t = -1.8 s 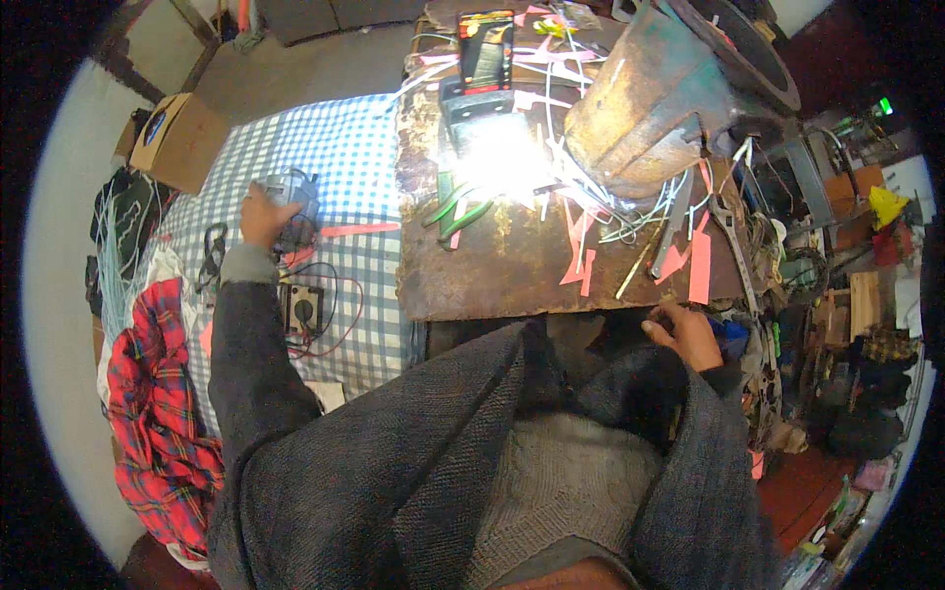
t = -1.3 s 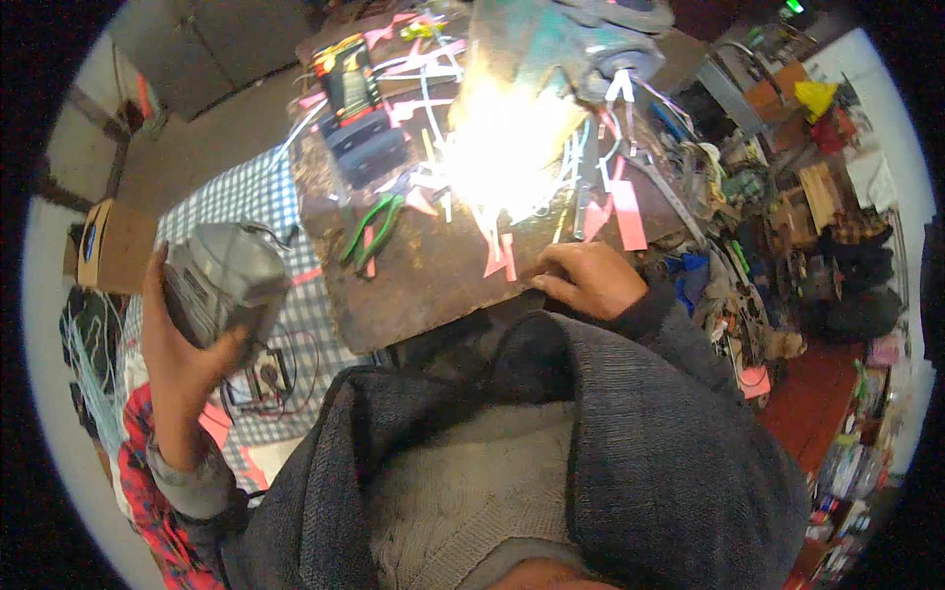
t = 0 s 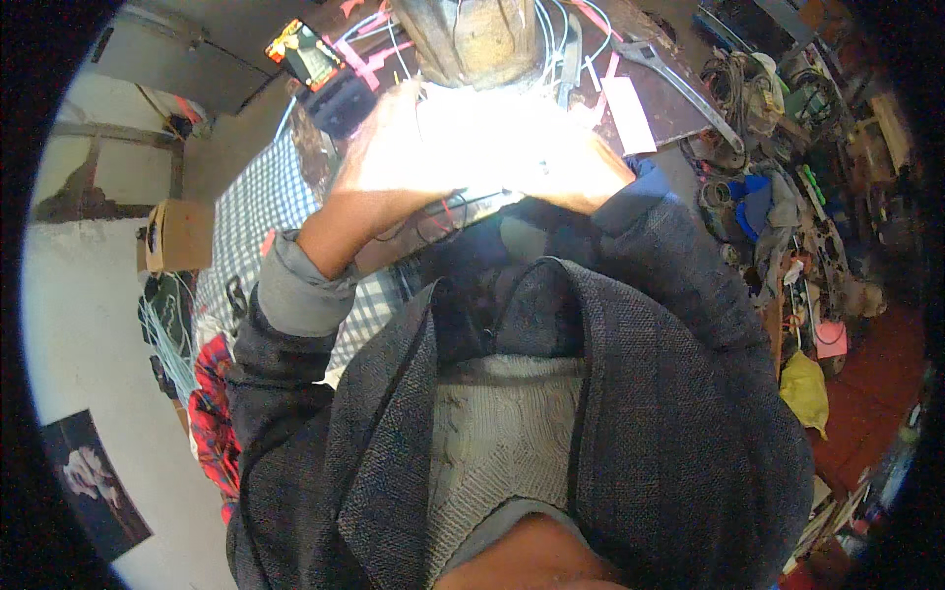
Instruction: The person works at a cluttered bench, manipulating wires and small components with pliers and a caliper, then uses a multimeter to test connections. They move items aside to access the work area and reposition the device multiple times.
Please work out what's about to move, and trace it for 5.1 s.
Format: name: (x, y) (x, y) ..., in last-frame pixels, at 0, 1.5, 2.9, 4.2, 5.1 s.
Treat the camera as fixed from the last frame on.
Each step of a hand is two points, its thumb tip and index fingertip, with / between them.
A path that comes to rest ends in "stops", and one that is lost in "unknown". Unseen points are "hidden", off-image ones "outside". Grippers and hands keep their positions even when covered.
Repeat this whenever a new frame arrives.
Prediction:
gray hand-crank insulation tester: (480, 147) (422, 150) (645, 93) (650, 84) (650, 84)
black test lead with clip: hidden (385, 116) (272, 152) (468, 137) (501, 175)
red test lead with clip: (443, 214) (334, 110) (289, 142) (492, 233) (497, 151)
left hand: (458, 174)/(418, 83) (307, 137)/(340, 138) (126, 230)/(137, 198) (438, 159)/(451, 148) (476, 185)/(488, 140)
right hand: (509, 188)/(491, 119) (474, 168)/(425, 92) (660, 117)/(642, 34) (474, 174)/(472, 143) (500, 114)/(486, 99)

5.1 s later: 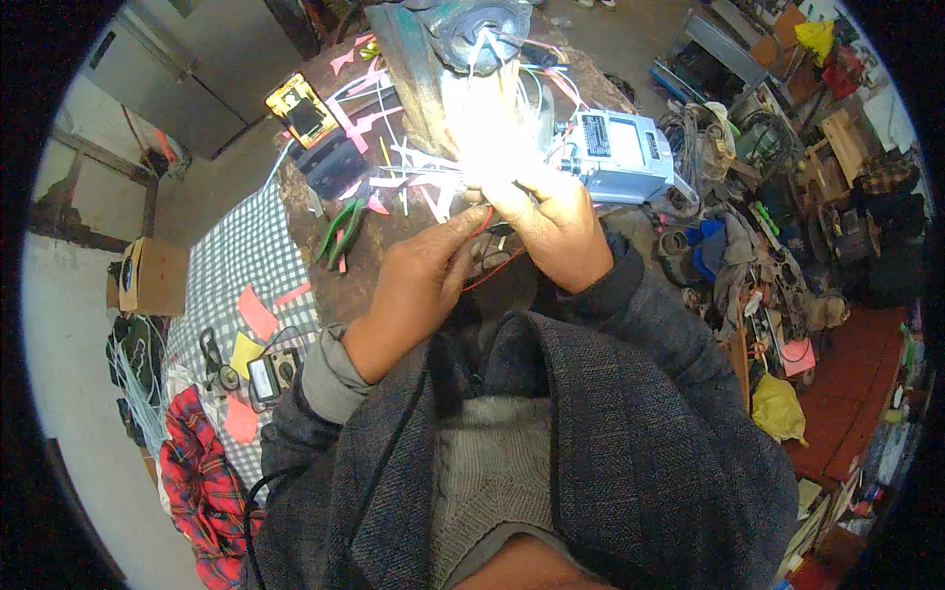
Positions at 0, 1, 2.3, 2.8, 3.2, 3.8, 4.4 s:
black test lead with clip: (492, 243) (465, 168) (414, 145) (381, 193) (369, 188) (385, 163) (445, 80)
red test lead with clip: (487, 221) (491, 209) (534, 220) (532, 115) stops
left hand: (469, 252)/(481, 212) (469, 205)/(476, 209) (409, 163)/(422, 146) (374, 204)/(382, 188) (370, 203)/(379, 187) (376, 178)/(381, 161) (430, 83)/(429, 79)
right hand: (497, 190)/(483, 174) (501, 223)/(496, 194) (536, 145)/(522, 133) (676, 158)/(683, 162) (670, 168)/(660, 174) (660, 178)/(660, 201) (663, 178)/(659, 199)

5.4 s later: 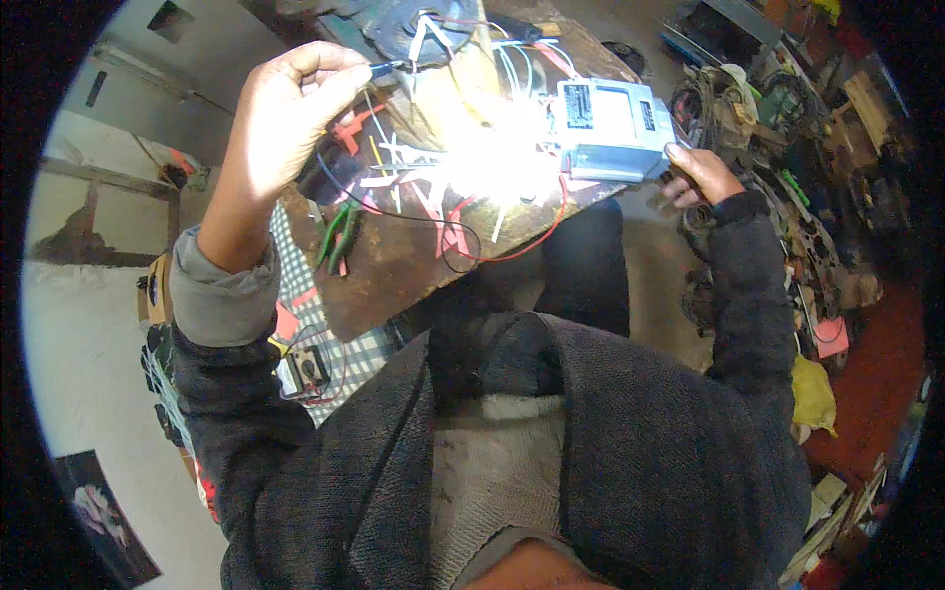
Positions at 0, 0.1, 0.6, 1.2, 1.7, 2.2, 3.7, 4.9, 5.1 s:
gray hand-crank insulation tester: (611, 130) (612, 131) (610, 131) (610, 130) (610, 129) (613, 130) (616, 135) (624, 150) (616, 141)
black test lead with clip: (382, 69) (378, 57) (467, 29) (488, 34) (374, 99) outside outside outside (309, 2)
left hand: (362, 74)/(366, 70) (357, 66)/(362, 60) (449, 39)/(440, 29) (478, 41)/(452, 36) (387, 39)/(380, 43) outside outside (292, 6)/outside (289, 2)/outside
right hand: (674, 144)/(659, 164) (667, 149)/(665, 168) (671, 146)/(662, 173) (662, 148)/(676, 165) (667, 148)/(668, 172) (669, 151)/(671, 178) (671, 157)/(673, 183) (683, 173)/(690, 187) (674, 167)/(681, 187)

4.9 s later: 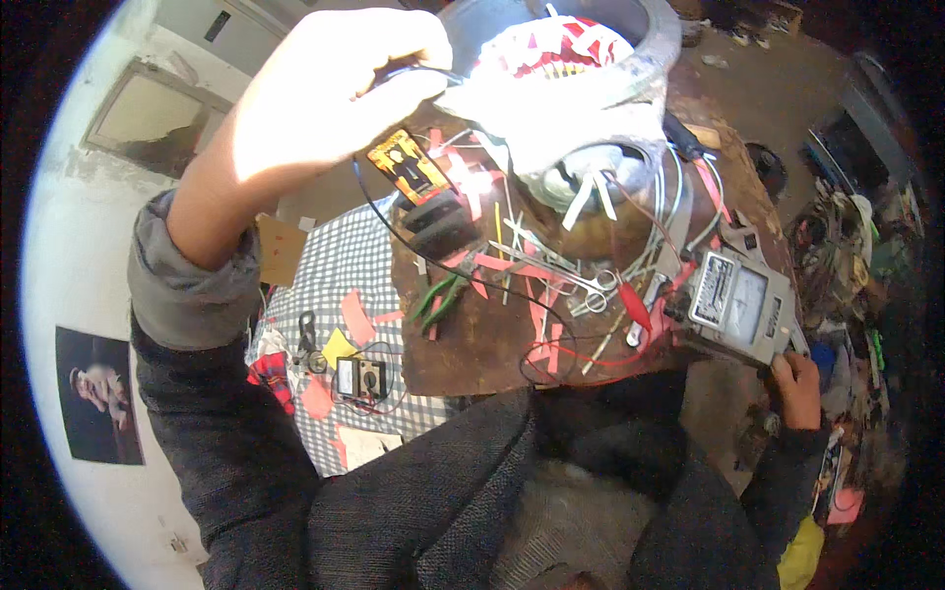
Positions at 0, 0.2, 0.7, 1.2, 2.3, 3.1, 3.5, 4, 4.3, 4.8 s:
black test lead with clip: (436, 75) (448, 81) (376, 189) (371, 167) (362, 166) (361, 169) (357, 174) (443, 263) (438, 272) (415, 238)
left hand: (424, 85)/(422, 70) (421, 78)/(415, 61) (444, 72)/(429, 53) (413, 88)/(399, 73) (421, 95)/(417, 68) (427, 88)/(397, 70) (425, 92)/(399, 74) (429, 91)/(413, 71) (441, 108)/(416, 87) (428, 83)/(414, 66)
right hand: (780, 355)/(781, 364) (774, 352)/(772, 366) (774, 342)/(770, 365) (774, 342)/(768, 363) (779, 336)/(770, 362) (776, 339)/(773, 353) (785, 331)/(769, 353) (775, 335)/(768, 349) stops

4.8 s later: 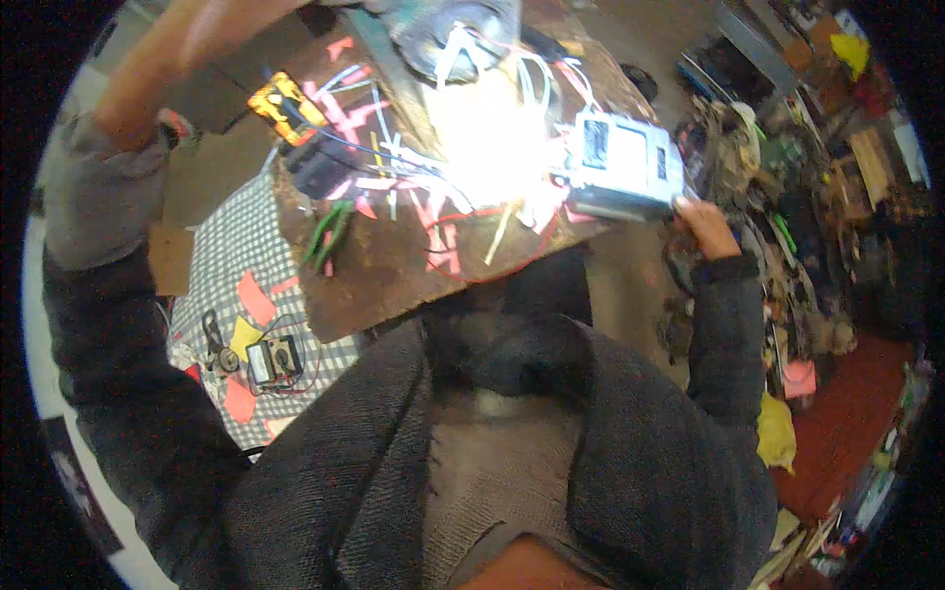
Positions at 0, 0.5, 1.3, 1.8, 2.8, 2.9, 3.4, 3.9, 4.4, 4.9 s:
gray hand-crank insulation tester: (623, 167) (622, 168) (625, 169) (604, 173) (608, 163) (610, 163) (610, 163) (606, 165) (600, 166) (766, 257)
black test lead with clip: (303, 118) (276, 58) (303, 100) (414, 204) (533, 248) (535, 247) (524, 219) (535, 277) hidden hidden
red test lead with clip: hidden (515, 139) (515, 139) (507, 187) (490, 283) (497, 275) (529, 135) (536, 239) (612, 189) (839, 50)
left hand: outside outside (291, 127)/(300, 113) (428, 222)/(436, 205) (538, 187)/(555, 156) (519, 154)/(544, 133) (513, 123)/(535, 128) (545, 250)/(553, 269) (541, 285)/(536, 269) (844, 166)/(796, 105)
right hand: (675, 199)/(668, 217) (678, 200)/(674, 217) (668, 144)/(673, 137) (582, 106)/(574, 97) (607, 184)/(620, 106) (607, 184)/(620, 105) (607, 181)/(618, 105) (618, 198)/(610, 103) (635, 209)/(601, 116) (754, 334)/(802, 188)

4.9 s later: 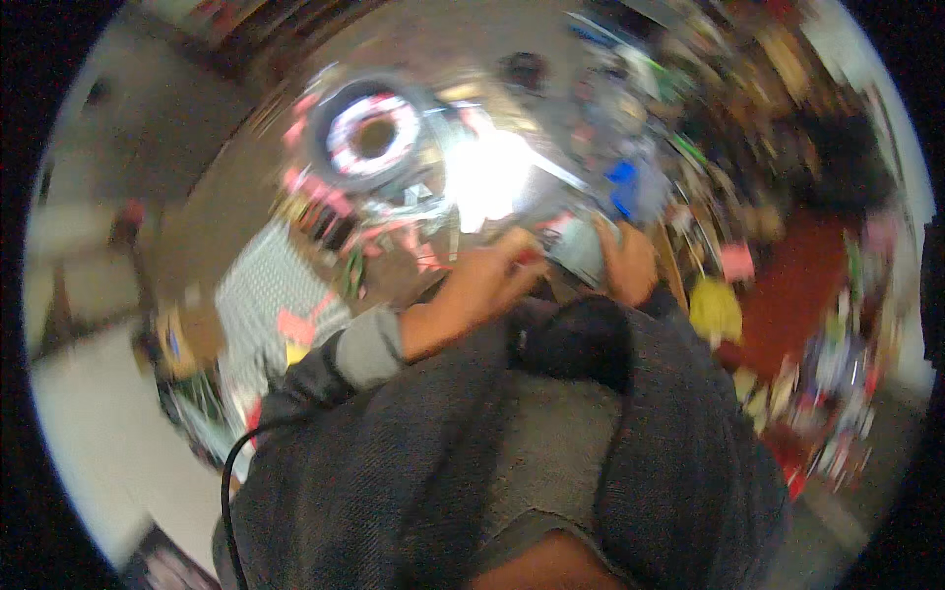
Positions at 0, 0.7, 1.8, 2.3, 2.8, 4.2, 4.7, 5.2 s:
gray hand-crank insulation tester: (580, 248) (673, 336) (821, 375) (847, 414) (845, 391) hidden hidden hidden
black test lead with clip: hidden (704, 338) (824, 359) (854, 400) hidden hidden hidden hidden
red test lead with clip: (526, 257) (721, 274) hidden (858, 382) (858, 359) hidden hidden hidden
left hand: (544, 266)/(530, 249) (744, 314)/(741, 315) (843, 408)/(848, 399) (831, 245)/(834, 226) (723, 192)/(706, 175) (507, 217)/(494, 219) (551, 165)/(534, 171) (550, 155)/(535, 171)
right hand: (587, 280)/(596, 213) (648, 356)/(699, 322) (812, 373)/(839, 389) (847, 414)/(858, 432) (850, 389)/(858, 407) (771, 221)/(771, 210) (660, 70)/(646, 57) (636, 23)/(626, 18)

